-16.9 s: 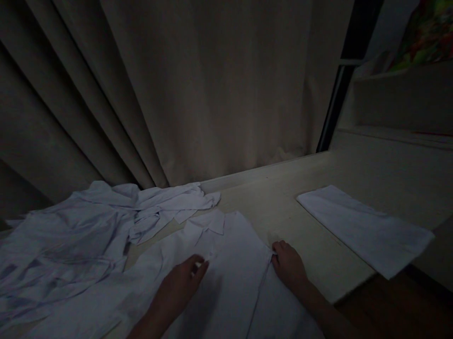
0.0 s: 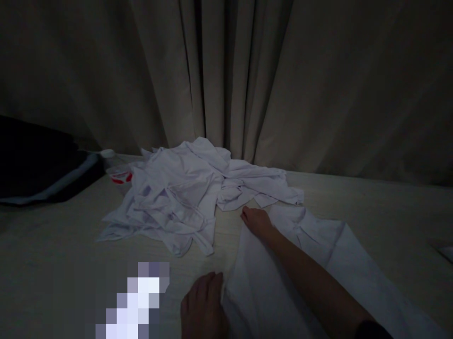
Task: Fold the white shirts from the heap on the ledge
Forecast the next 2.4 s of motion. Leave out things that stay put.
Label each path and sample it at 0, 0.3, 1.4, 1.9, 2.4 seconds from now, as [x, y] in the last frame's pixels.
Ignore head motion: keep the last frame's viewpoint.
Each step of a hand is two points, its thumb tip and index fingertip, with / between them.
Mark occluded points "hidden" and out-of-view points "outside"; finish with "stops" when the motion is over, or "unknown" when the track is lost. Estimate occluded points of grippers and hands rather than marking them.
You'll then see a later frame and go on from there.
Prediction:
white collared shirt: [319, 301] [321, 303] outside outside outside
left hand: [217, 300]/[227, 279] [260, 306]/[255, 277] outside unknown
right hand: [243, 213]/[244, 213] [244, 223]/[240, 215] unknown

